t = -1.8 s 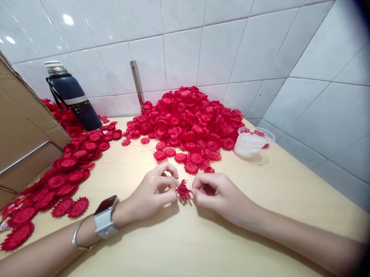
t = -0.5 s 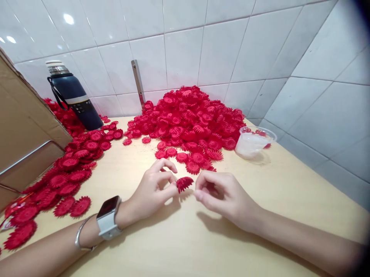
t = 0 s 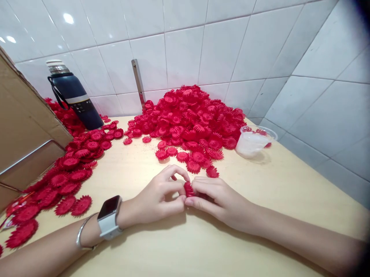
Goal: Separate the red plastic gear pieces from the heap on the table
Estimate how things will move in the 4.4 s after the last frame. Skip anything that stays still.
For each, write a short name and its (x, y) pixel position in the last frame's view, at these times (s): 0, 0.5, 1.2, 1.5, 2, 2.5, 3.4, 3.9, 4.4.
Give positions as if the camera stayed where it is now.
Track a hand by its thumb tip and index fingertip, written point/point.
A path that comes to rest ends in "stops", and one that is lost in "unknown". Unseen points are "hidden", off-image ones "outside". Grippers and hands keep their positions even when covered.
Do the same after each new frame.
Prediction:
red plastic gear stack: (188, 189) (184, 191) (184, 184) (183, 186) (181, 189) (181, 186) (184, 191) (173, 200) (173, 200)
red plastic gear stack: (196, 192) (196, 193) (197, 189) (195, 188) (198, 189) (206, 177) (203, 180) (196, 192) (190, 183)
left hand: (186, 198)/(188, 207) (176, 186)/(180, 193) (185, 186)/(193, 190) (188, 189)/(195, 194) (183, 194)/(185, 204) (186, 189)/(188, 198) (181, 191)/(191, 184) (192, 198)/(191, 198) (189, 192)/(190, 193)
right hand: (186, 199)/(196, 208) (198, 196)/(214, 203) (197, 188)/(207, 200) (189, 196)/(203, 202) (196, 195)/(200, 209) (196, 182)/(208, 188) (202, 186)/(207, 193) (198, 197)/(205, 207) (192, 191)/(192, 195)

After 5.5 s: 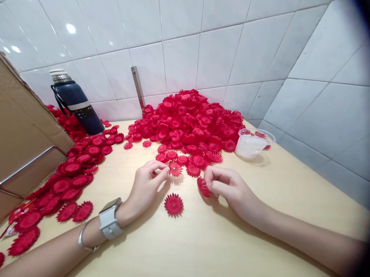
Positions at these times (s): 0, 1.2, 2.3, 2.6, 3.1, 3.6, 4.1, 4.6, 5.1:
red plastic gear stack: (203, 187) (190, 185) (170, 166) (179, 173) (190, 186) stops
red plastic gear piece: hidden hidden (196, 183) (206, 180) (226, 176) stops
left hand: (168, 169)/(171, 175) (183, 190)/(190, 189) (165, 164)/(167, 173) (174, 172)/(177, 178) (181, 187)/(188, 189) (184, 185)/(189, 190) (187, 191)/(193, 192) (186, 192)/(191, 194) (182, 184)/(190, 191)
right hand: (208, 188)/(214, 193) (193, 188)/(194, 194) (198, 185)/(203, 186) (207, 171)/(207, 169) (195, 189)/(194, 198) (189, 193)/(194, 194) (194, 189)/(197, 194) (191, 190)/(194, 193) (194, 184)/(199, 185)

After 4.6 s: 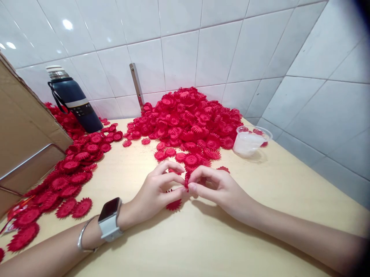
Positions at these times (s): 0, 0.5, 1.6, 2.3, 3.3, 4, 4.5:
red plastic gear stack: (173, 202) (173, 202) (173, 202) (173, 202) (186, 186) (186, 180) (187, 182)
red plastic gear stack: (187, 181) (187, 181) (192, 191) (206, 161) hidden hidden hidden
left hand: (184, 187)/(189, 190) (180, 180)/(188, 187) (184, 188)/(189, 189) (161, 161)/(160, 155) (184, 188)/(188, 186) (186, 187)/(192, 183) (186, 187)/(192, 182)
right hand: (189, 185)/(192, 188) (192, 180)/(196, 181) (190, 185)/(199, 203) (198, 166)/(198, 166) (190, 190)/(189, 194) (190, 184)/(192, 188) (190, 185)/(191, 185)

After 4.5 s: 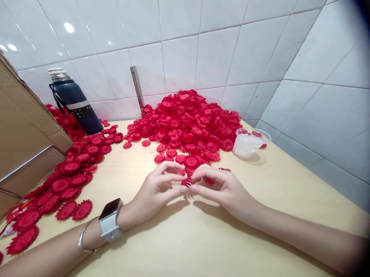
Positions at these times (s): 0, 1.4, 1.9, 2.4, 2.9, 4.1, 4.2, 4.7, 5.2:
red plastic gear stack: (187, 184) (189, 192) (187, 191) (188, 191) (191, 191) (180, 180) (170, 173) (187, 180) (189, 183)
left hand: (187, 189)/(193, 184) (186, 188)/(189, 193) (185, 185)/(188, 193) (186, 186)/(189, 194) (193, 200)/(193, 199) (169, 177)/(172, 182) (167, 173)/(169, 178) (177, 178)/(183, 181) (182, 183)/(189, 185)
right hand: (191, 187)/(191, 187) (191, 188)/(186, 192) (191, 196)/(185, 190) (191, 190)/(185, 193) (193, 199)/(196, 194) (206, 183)/(208, 177) (206, 179)/(210, 174) (194, 187)/(190, 189) (189, 190)/(190, 191)

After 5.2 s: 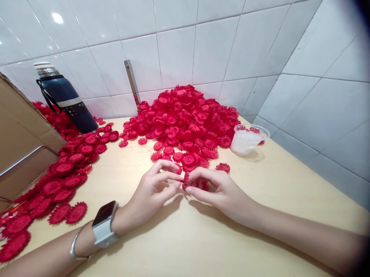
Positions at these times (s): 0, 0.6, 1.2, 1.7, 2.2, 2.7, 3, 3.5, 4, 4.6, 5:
red plastic gear stack: (187, 183) (187, 185) (185, 183) (187, 184) (189, 185) (191, 192) (189, 184) (193, 191) (187, 191) (183, 182) (185, 183)
left hand: (179, 183)/(187, 185) (180, 186)/(190, 187) (175, 177)/(181, 183) (181, 184)/(186, 189) (180, 182)/(183, 190) (181, 186)/(182, 194) (178, 181)/(181, 183) (186, 196)/(190, 192) (181, 190)/(187, 194) (172, 176)/(175, 184) (174, 176)/(178, 185)
right hand: (186, 190)/(188, 191) (189, 183)/(189, 188) (190, 182)/(194, 194) (189, 183)/(205, 201) (193, 183)/(200, 199) (192, 186)/(206, 202) (190, 182)/(205, 198) (187, 187)/(203, 206) (186, 191)/(191, 210) (189, 184)/(199, 208) (191, 185)/(200, 207)

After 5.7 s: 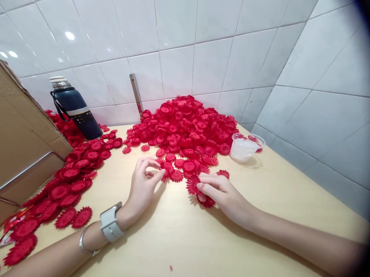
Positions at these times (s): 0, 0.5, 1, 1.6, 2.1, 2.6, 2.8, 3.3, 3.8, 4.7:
red plastic gear stack: (194, 185) (188, 194) (191, 196) (188, 192) (189, 191) (190, 191) (190, 195) (186, 191) (177, 179) (189, 193)
left hand: (165, 170)/(162, 171) (183, 189)/(186, 181) (183, 192)/(186, 194) (183, 189)/(186, 195) (183, 189)/(185, 195) (187, 197)/(189, 194) (186, 197)/(191, 198) (183, 191)/(187, 196) (177, 181)/(177, 188) (182, 190)/(187, 196)
right hand: (197, 185)/(207, 202) (190, 191)/(199, 206) (193, 190)/(199, 205) (189, 190)/(200, 205) (191, 188)/(204, 202) (188, 190)/(205, 207) (186, 194)/(197, 212) (192, 193)/(202, 212) (202, 169)/(211, 184) (188, 193)/(190, 199)

